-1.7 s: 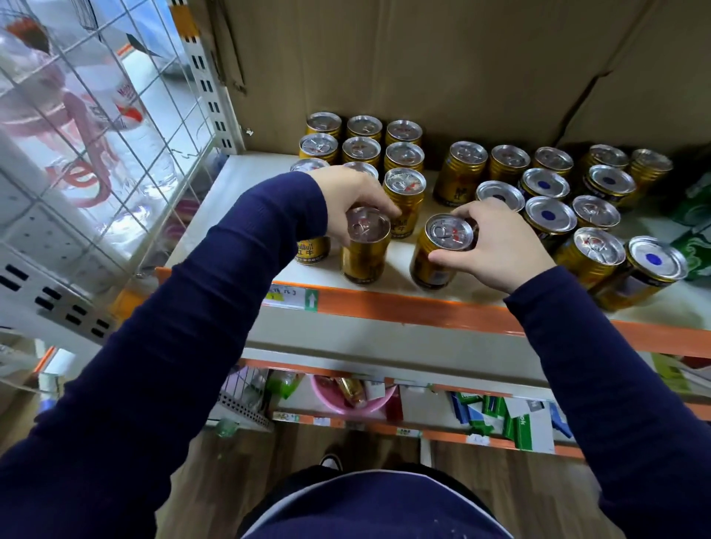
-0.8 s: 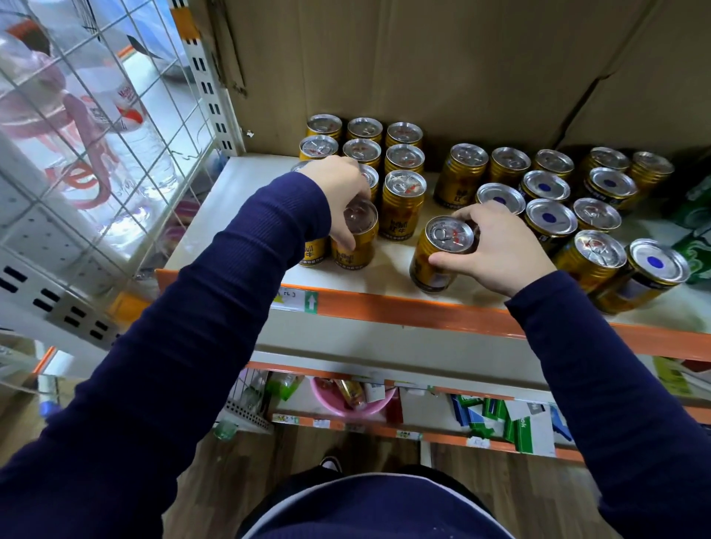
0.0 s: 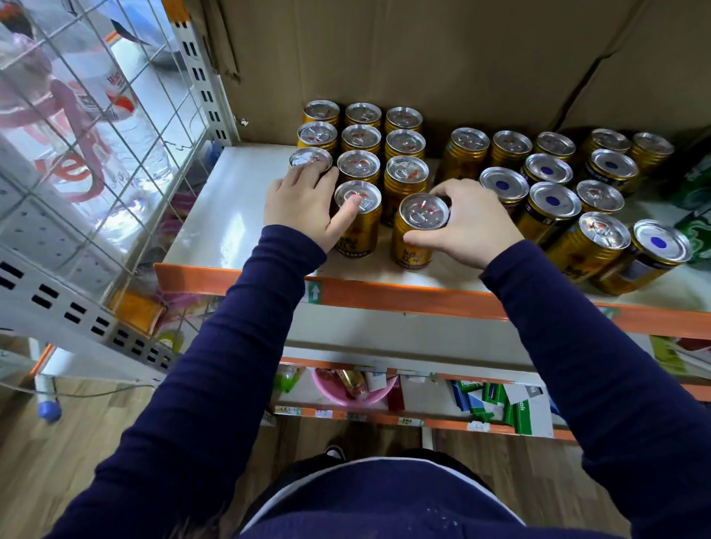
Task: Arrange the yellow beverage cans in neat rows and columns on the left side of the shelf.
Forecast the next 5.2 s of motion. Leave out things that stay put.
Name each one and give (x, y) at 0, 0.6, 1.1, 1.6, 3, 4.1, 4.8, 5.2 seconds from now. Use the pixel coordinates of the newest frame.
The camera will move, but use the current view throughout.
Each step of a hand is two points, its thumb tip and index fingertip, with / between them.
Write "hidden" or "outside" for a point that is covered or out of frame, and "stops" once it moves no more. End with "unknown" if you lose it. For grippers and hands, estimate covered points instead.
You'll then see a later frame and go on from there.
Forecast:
yellow beverage can: (419, 230) (400, 226) (469, 217) stops
yellow beverage can: (463, 154) (463, 154) (463, 154) (462, 160) (445, 134) (460, 128) stops
yellow beverage can: (509, 150) (509, 150) (509, 150) (509, 150) (481, 140) stops
yellow beverage can: (502, 189) (502, 189) (502, 189) (502, 189) (502, 189) (491, 208) (461, 225) (461, 224)
yellow beverage can: (547, 211) (547, 211) (547, 211) (547, 211) (547, 211) (548, 212) (509, 231) (516, 232)
left hand: (356, 192)/(332, 168) (357, 194)/(333, 172) (424, 177)/(412, 151) (481, 158)/(466, 131) (443, 134)/(436, 113) (502, 223)/(483, 182) (472, 240)/(454, 188) (467, 241)/(456, 187)
right hand: (399, 233)/(426, 195) (394, 231)/(416, 198) (513, 200)/(512, 185) (523, 142)/(523, 120) (482, 146)/(487, 108) (536, 220)/(535, 171) (502, 254)/(529, 206) (498, 235)/(508, 181)

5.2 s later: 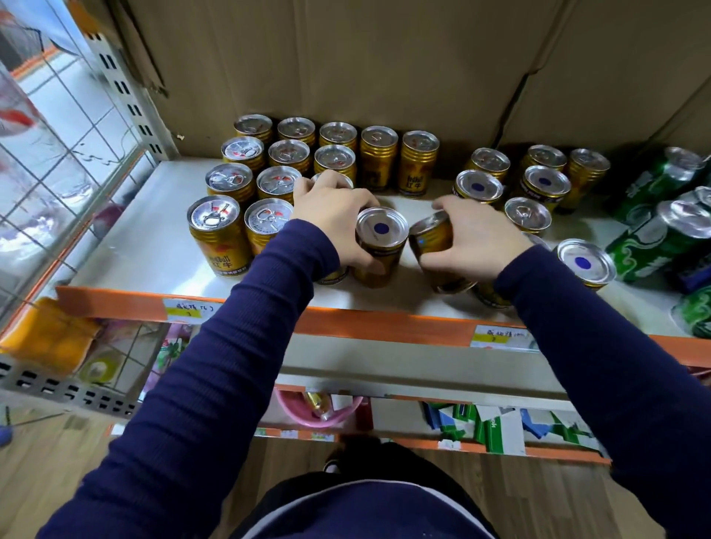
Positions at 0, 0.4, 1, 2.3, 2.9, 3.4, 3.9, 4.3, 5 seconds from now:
yellow beverage can: (379, 244) (397, 194) (395, 227) (378, 185) (378, 186) (379, 177) stops
yellow beverage can: (441, 252) (449, 243) (449, 244) (449, 242) (450, 244) (436, 233) (424, 222) (423, 196) (422, 184)
left hand: (386, 262)/(379, 205) (411, 205)/(413, 133) (412, 230)/(404, 195) (376, 184)/(390, 144) (390, 189)/(390, 147) (355, 204)/(346, 188) (351, 206)/(340, 190) (351, 207)/(339, 190) (355, 208)/(348, 184)
right hand: (420, 255)/(434, 199) (444, 259)/(446, 205) (441, 258)/(448, 202) (439, 257)/(445, 202) (439, 258)/(445, 197) (412, 221)/(449, 197) (406, 225)/(418, 184) (421, 204)/(428, 169) (530, 198)/(534, 181)

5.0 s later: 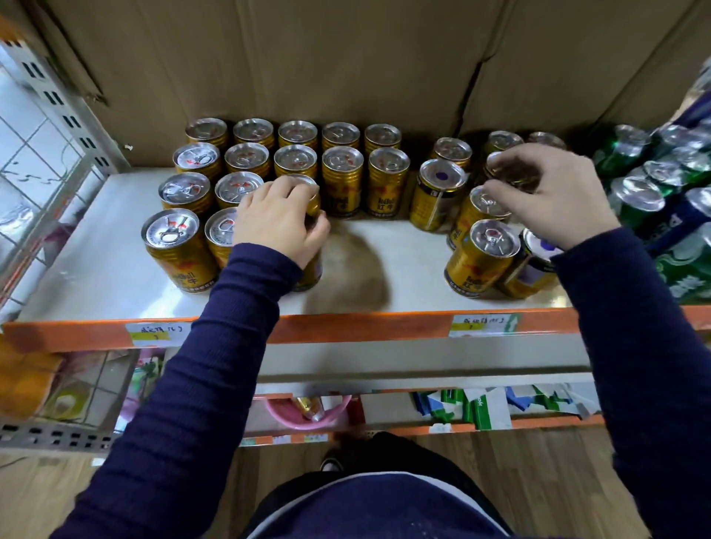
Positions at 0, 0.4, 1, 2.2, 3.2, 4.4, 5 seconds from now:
yellow beverage can: (481, 258) (518, 257) (467, 254) (436, 261) (350, 213) (346, 202) (346, 202)
yellow beverage can: (532, 264) (561, 261) (555, 273) (571, 277) (519, 274) (402, 219) (434, 213)
left hand: (321, 210)/(312, 186) (505, 248)/(476, 202) (467, 237)/(420, 205) (447, 260)/(407, 216) (369, 213)/(335, 169) (319, 225)/(300, 196) (330, 216)/(311, 191)
right hand: (493, 187)/(495, 169) (535, 262)/(557, 221) (543, 249)/(530, 238) (523, 281)/(522, 234) (489, 282)/(498, 233) (392, 228)/(403, 178) (438, 202)/(458, 174)

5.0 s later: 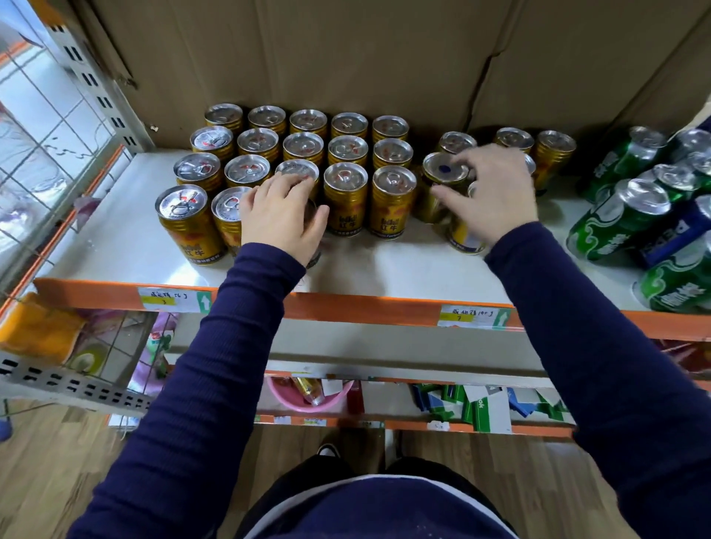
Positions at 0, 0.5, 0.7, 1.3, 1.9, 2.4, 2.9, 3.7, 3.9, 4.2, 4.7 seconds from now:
yellow beverage can: (440, 186) (443, 185) (444, 186) (454, 244) (437, 249) (434, 246) (424, 245) (344, 234) stops
yellow beverage can: (467, 228) (485, 213) (487, 213) (548, 251) (547, 251) (545, 252) (534, 247) (481, 256) (420, 248) (394, 240) (394, 238)
left hand: (327, 201)/(313, 177) (452, 185)/(425, 164) (454, 192)/(430, 168) (474, 279)/(439, 219) (484, 219)/(411, 226) (465, 251)/(428, 209) (454, 243)/(422, 206) (364, 231)/(329, 189) (353, 227)/(326, 193) stops
right hand: (434, 193)/(457, 167) (486, 221)/(501, 182) (473, 216)/(490, 182) (534, 254)/(550, 212) (536, 254)/(553, 213) (535, 253)/(553, 212) (519, 245)/(539, 213) (467, 264)/(484, 216) (411, 258)/(424, 205) (386, 251)/(406, 188) (383, 241)/(408, 211)

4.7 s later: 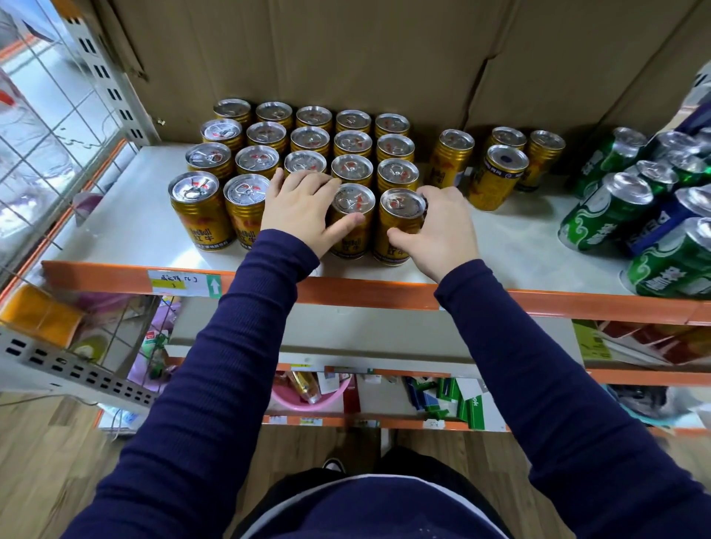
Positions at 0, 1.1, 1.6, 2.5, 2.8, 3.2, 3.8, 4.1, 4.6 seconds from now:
yellow beverage can: (450, 158) (450, 158) (455, 160) (434, 141) (433, 133) stops
yellow beverage can: (498, 177) (498, 177) (502, 180) (507, 187) (512, 185) (484, 201) (454, 174) (448, 169) (437, 164)
left hand: (363, 211)/(334, 180) (442, 136)/(427, 116) (473, 155)/(459, 122) (442, 145)/(422, 112) (431, 145)/(411, 112) (415, 173)/(399, 151) (393, 188)/(382, 177) stops
right hand: (389, 226)/(413, 198) (501, 171)/(512, 152) (506, 181)/(505, 150) (491, 192)/(500, 155) (494, 189)/(506, 160) (478, 222)/(479, 182) (440, 181)/(458, 154) (435, 175)/(446, 154) (426, 180)/(445, 144)

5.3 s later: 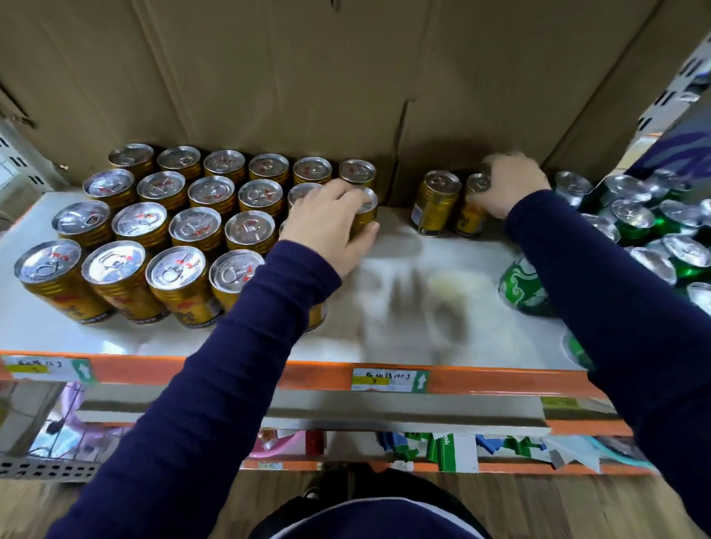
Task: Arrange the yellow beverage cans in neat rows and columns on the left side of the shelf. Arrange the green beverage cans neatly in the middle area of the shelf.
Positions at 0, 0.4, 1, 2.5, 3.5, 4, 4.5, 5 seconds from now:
yellow beverage can: (434, 201) (437, 201) (431, 237) (354, 256) (353, 239) stops
yellow beverage can: (474, 204) (481, 218) (488, 225) (438, 287) (357, 288) (355, 288) (339, 282) (339, 282)
left hand: (381, 219)/(370, 198) (435, 199)/(426, 179) (426, 221)/(457, 201) (371, 258)/(348, 209) (280, 285)/(274, 256) (280, 285)/(274, 257) (449, 267)/(431, 235) (584, 284)/(535, 233)
right hand: (470, 197)/(488, 169) (477, 203)/(494, 184) (493, 213)/(497, 190) (431, 296)/(446, 248) (338, 308)/(368, 254) (347, 325)/(365, 278) (560, 263)/(557, 247) (622, 241)/(613, 207)

